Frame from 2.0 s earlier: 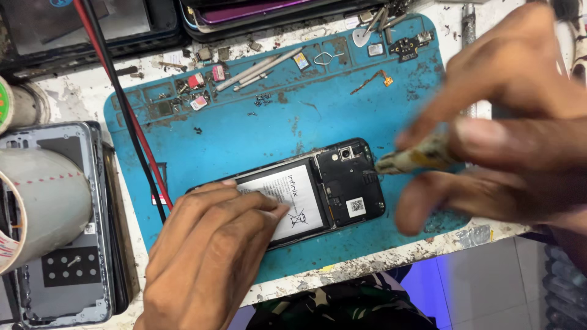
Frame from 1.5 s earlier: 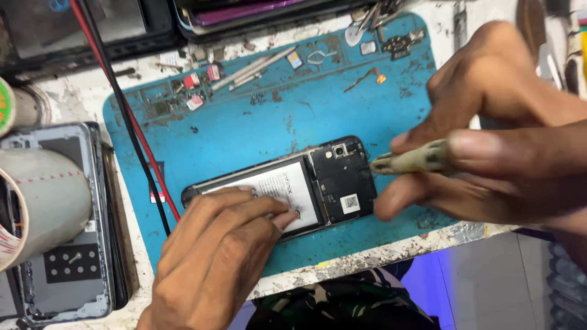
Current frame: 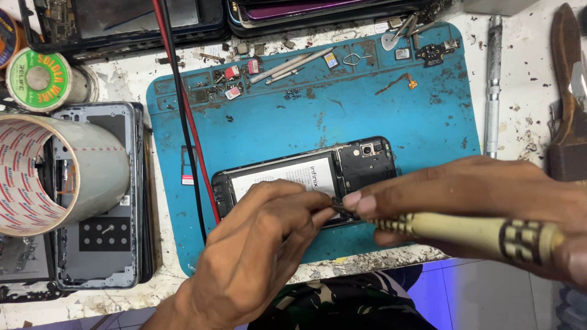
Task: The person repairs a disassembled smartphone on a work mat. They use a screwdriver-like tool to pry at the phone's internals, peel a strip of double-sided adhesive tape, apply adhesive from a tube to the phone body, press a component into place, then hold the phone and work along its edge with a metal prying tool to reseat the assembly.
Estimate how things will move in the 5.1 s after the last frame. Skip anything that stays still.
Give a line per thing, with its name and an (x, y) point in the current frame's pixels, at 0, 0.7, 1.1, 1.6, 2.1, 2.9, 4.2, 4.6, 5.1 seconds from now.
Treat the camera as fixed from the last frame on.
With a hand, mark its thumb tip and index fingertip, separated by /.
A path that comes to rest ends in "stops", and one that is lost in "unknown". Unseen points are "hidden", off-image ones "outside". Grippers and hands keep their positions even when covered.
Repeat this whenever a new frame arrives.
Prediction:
cream precision screwdriver with black pattern: (454, 231) (418, 95) (421, 99) (400, 78) (357, 76) (338, 65) (327, 83) (326, 75) (349, 74)
left hand: (323, 217)/(306, 208) (347, 277)/(336, 193) (360, 270)/(344, 187) (333, 205)/(327, 158) (241, 102)/(222, 98) (214, 103)/(201, 103) (271, 167)/(246, 155) (288, 174)/(269, 163) (282, 171)/(266, 162)
right hand: (452, 233)/(391, 201) (382, 125)/(380, 98) (384, 126)/(384, 100) (368, 121)/(376, 64) (342, 128)/(369, 16) (338, 124)/(351, 26) (312, 130)/(300, 10) (326, 127)/(335, 7) (338, 128)/(355, 17)

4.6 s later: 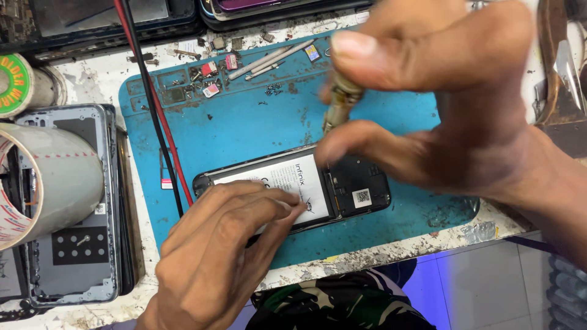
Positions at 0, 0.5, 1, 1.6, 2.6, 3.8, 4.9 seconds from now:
cream precision screwdriver with black pattern: (340, 104) (363, 99) (415, 140) (395, 178) (466, 53) (454, 90) (524, 202)
left hand: (296, 203)/(278, 197) (289, 200)/(274, 196) (292, 214)/(259, 207) (282, 208)/(243, 201) (312, 241)/(278, 183) (373, 264)/(341, 182) (378, 287)/(346, 207)
right hand: (336, 152)/(358, 38) (348, 151)/(376, 44) (368, 208)/(361, 169) (366, 211)/(329, 190) (397, 113)/(407, 62) (397, 125)/(388, 86) (481, 217)/(481, 181)

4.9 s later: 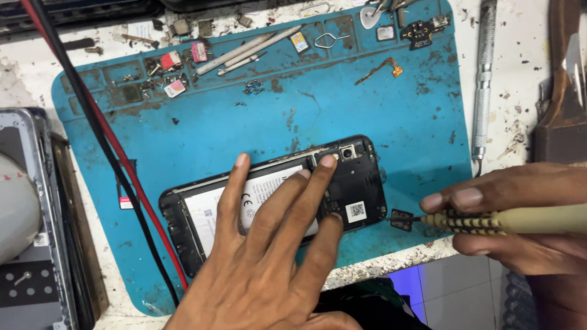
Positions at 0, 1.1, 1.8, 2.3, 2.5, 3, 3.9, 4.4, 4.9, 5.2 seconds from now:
cream precision screwdriver with black pattern: (514, 221) (511, 231) (461, 261) (453, 259) (449, 267) (413, 292) (413, 288) (408, 302) (399, 300) (414, 304)
left hand: (365, 320)/(329, 223) (369, 319)/(312, 244) (364, 328)/(312, 235) outside/(312, 234) outside/(312, 234) outside/(307, 224) (192, 166)/(180, 165) (181, 170)/(164, 177) (231, 216)/(195, 227) (270, 264)/(248, 263)
right hand: (468, 232)/(471, 196) (482, 241)/(467, 200) (418, 272)/(405, 225) (419, 270)/(396, 225) (420, 268)/(389, 221) (372, 309)/(388, 290) (401, 314)/(464, 318) (387, 299)/(428, 295) (368, 302)/(388, 319) (389, 323)/outside

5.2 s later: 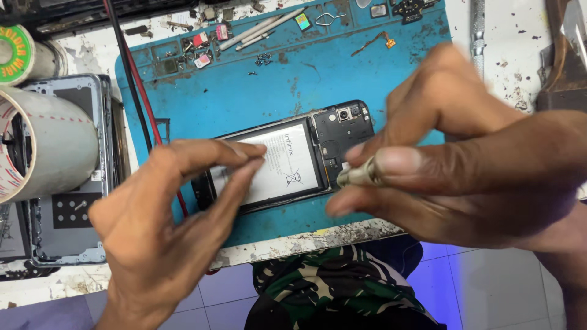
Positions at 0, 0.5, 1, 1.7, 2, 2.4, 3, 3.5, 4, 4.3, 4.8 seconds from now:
cream precision screwdriver with black pattern: (365, 173) (473, 106) (451, 193) (448, 195) (442, 196) (452, 180) (491, 89) (493, 21) (436, 29) (434, 50) (404, 44)
left hand: (254, 164)/(231, 146) (307, 207)/(285, 190) (325, 216)/(297, 193) (319, 200)/(296, 179) (318, 187)/(301, 172) (323, 188)/(303, 175) (229, 181)/(208, 170) (328, 197)/(311, 129) (366, 220)/(321, 135) (364, 213)/(323, 136) (364, 235)/(314, 139)
right hand: (357, 218)/(364, 172) (397, 164)/(401, 114) (385, 223)/(385, 188) (444, 181)/(380, 178) (429, 193)/(383, 170) (380, 179)/(363, 148) (469, 97)/(467, 65) (469, 45)/(463, 13) (376, 67)/(385, 25) (381, 89)/(384, 58) (352, 105)/(363, 36)

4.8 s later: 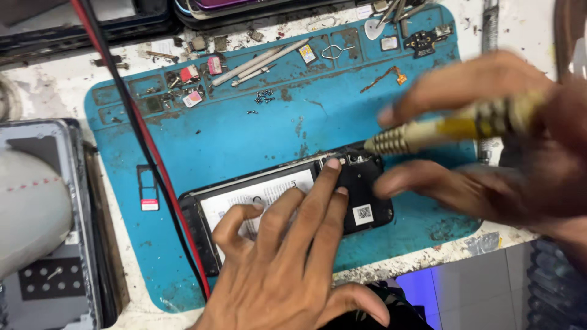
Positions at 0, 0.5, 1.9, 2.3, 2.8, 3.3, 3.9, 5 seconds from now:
cream precision screwdriver with black pattern: (445, 128) (438, 151) (401, 144) (376, 126) (382, 124) (392, 158) (471, 255) (444, 254)
left hand: (388, 304)/(329, 194) (225, 181)/(203, 139) (350, 287)/(362, 290) (365, 305)/(387, 279) (366, 324)/(402, 296) (328, 282)/(287, 285) (354, 286)/(325, 284) (348, 260)/(314, 252)
right hand: (380, 177)/(401, 117) (399, 187)/(524, 105) (375, 173)/(447, 115) (359, 163)/(396, 107) (368, 171)/(429, 113) (372, 195)/(442, 134) (430, 299)/(414, 253) (438, 283)/(404, 246)

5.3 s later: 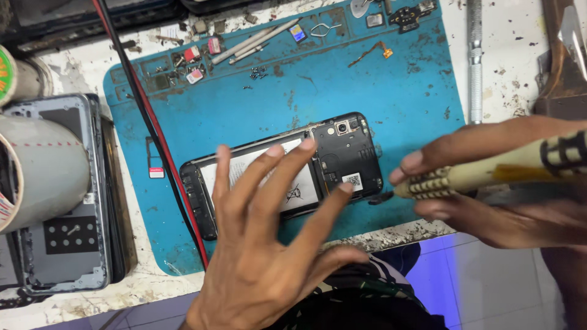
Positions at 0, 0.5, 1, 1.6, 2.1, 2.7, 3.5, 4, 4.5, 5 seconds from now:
cream precision screwdriver with black pattern: (482, 172) (461, 186) (433, 194) (425, 192) (401, 204) (420, 183) (425, 118) (409, 124) stops
small white packet with blue logo and black flex part: hidden hidden hidden hidden hidden outside outside outside outside (317, 83)
left hand: (366, 257)/(340, 191) (369, 270)/(345, 195) (372, 246)/(344, 187) (373, 250)/(332, 170) (371, 306)/(324, 188) (363, 296)/(323, 204) (335, 259)/(323, 180) (298, 205)/(311, 178) (298, 216)/(311, 190) (234, 222)/(228, 188)
right hand: (421, 195)/(419, 162) (413, 208)/(413, 176) (407, 224)/(387, 174) (421, 213)/(416, 173) (398, 254)/(407, 217) (380, 213)/(397, 167) (415, 155)/(413, 45) outside outside (299, 115)/(228, 65)

